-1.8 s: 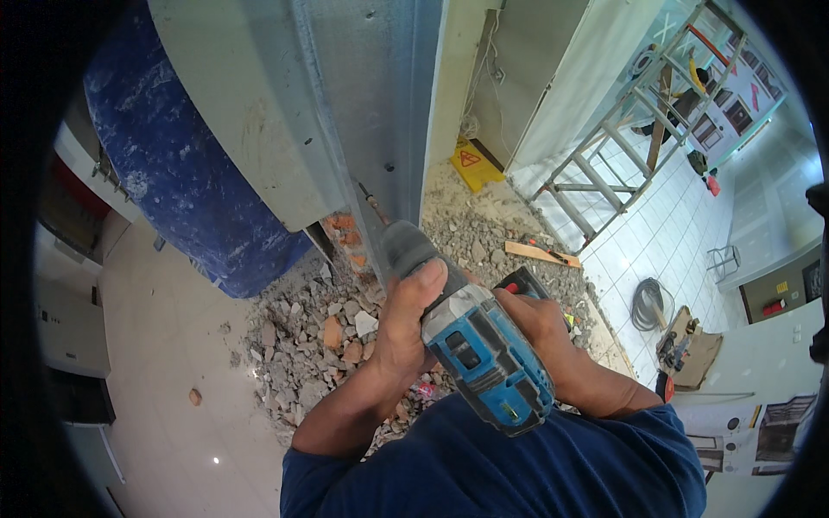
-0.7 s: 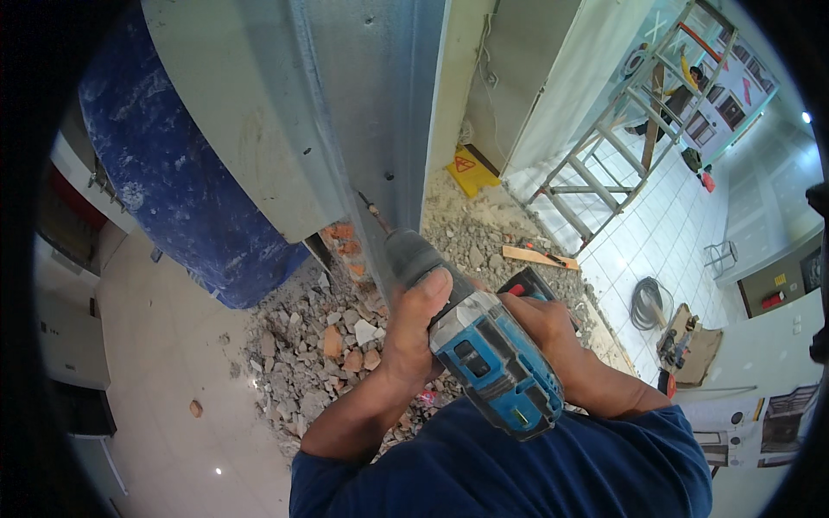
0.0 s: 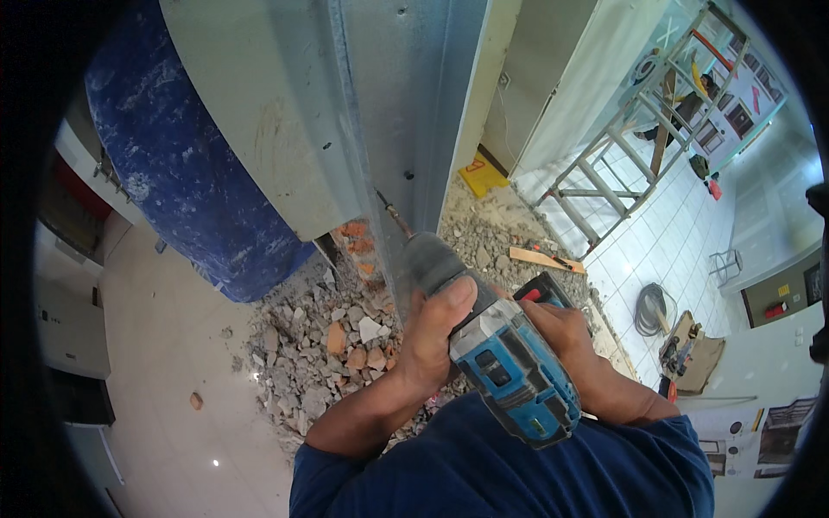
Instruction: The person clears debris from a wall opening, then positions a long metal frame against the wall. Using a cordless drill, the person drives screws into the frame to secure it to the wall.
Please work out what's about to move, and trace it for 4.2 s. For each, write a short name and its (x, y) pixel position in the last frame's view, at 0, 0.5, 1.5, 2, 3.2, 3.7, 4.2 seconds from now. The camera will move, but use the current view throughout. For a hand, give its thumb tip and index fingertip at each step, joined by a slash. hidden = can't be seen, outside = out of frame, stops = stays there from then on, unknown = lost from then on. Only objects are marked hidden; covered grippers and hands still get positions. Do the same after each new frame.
blue cordless drill: (495, 350) (496, 352) (495, 351) (494, 353) (481, 339) (468, 314) (543, 368)
left hand: (445, 277)/(496, 295) (448, 281)/(498, 298) (441, 279)/(500, 297) (443, 280)/(499, 298) (406, 255)/(475, 279) (383, 255)/(459, 264) (387, 367)/(389, 369)
right hand: (505, 359)/(504, 319) (505, 358)/(504, 317) (504, 358)/(506, 319) (507, 356)/(508, 319) (499, 342)/(497, 301) (491, 337)/(485, 279) (527, 382)/(535, 362)

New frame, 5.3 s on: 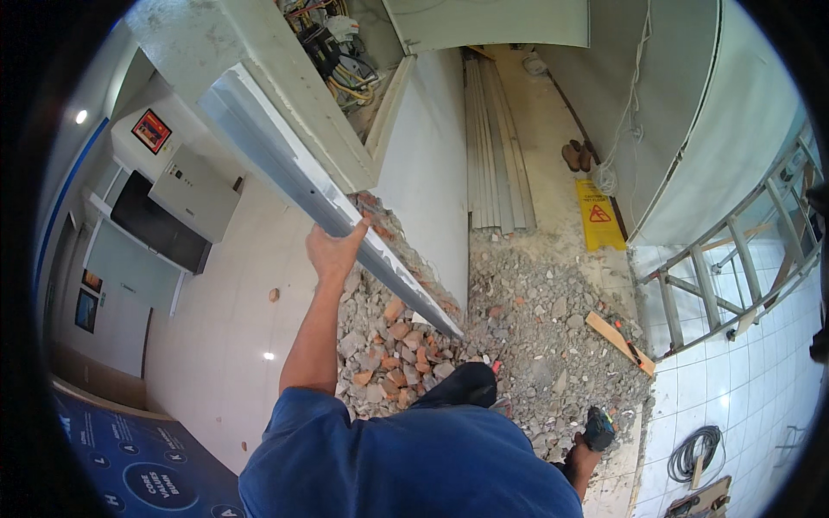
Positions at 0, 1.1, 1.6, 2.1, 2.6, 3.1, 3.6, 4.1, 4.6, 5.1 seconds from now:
blue cordless drill: (597, 429) (632, 334) (625, 362) hidden hidden hidden (608, 290) (590, 293) (631, 314) (586, 330)
small dark screw: hidden hidden hidden hidden hidden hidden hidden hidden (570, 329) (515, 335)
left hand: (366, 221)/(342, 219) (360, 226)/(332, 229) (372, 314)/(371, 320) (507, 345)/(508, 342) (514, 407)/(512, 399) (490, 405)/(486, 397) (502, 356)/(499, 361) (521, 347)/(522, 351) (555, 337)/(559, 334) (505, 329)/(513, 328)
right hand: (578, 436)/(580, 438) (620, 348)/(626, 353) (616, 363)/(622, 365) (628, 348)/(634, 349) (632, 357)/(638, 359) (608, 325)/(614, 325) (599, 309)/(604, 308) (601, 307)/(600, 302) (637, 334)/(635, 326) (587, 353)/(588, 347)

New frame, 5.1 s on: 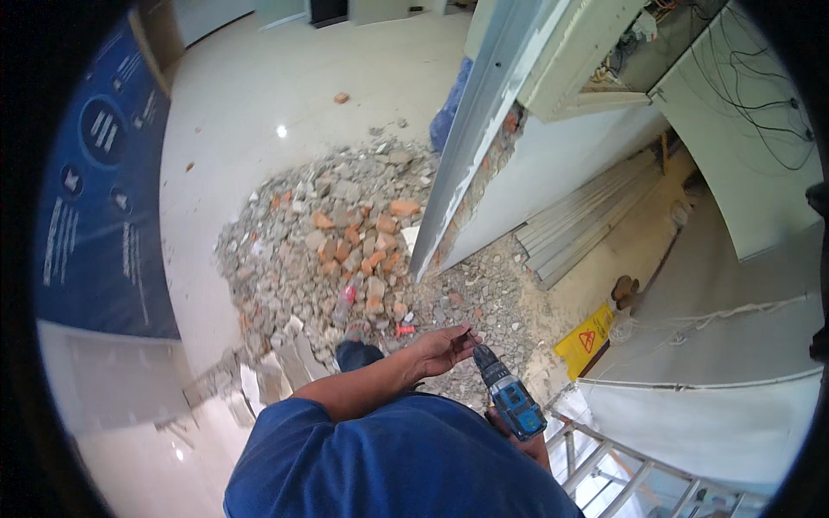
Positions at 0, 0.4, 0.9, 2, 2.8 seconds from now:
blue cordless drill: (510, 398) (454, 345) (427, 338) (445, 322) (455, 345)
small dark screw: (465, 335) (425, 255) (417, 244) hidden hidden
left hand: (465, 323)/(470, 330) (419, 244)/(428, 252) (413, 234)/(420, 246) (400, 265)/(411, 273) (394, 296)/(404, 302)
right hand: (491, 413)/(496, 409) (423, 353)/(434, 351) (404, 352)/(418, 333) (448, 340)/(445, 327) (458, 353)/(448, 344)

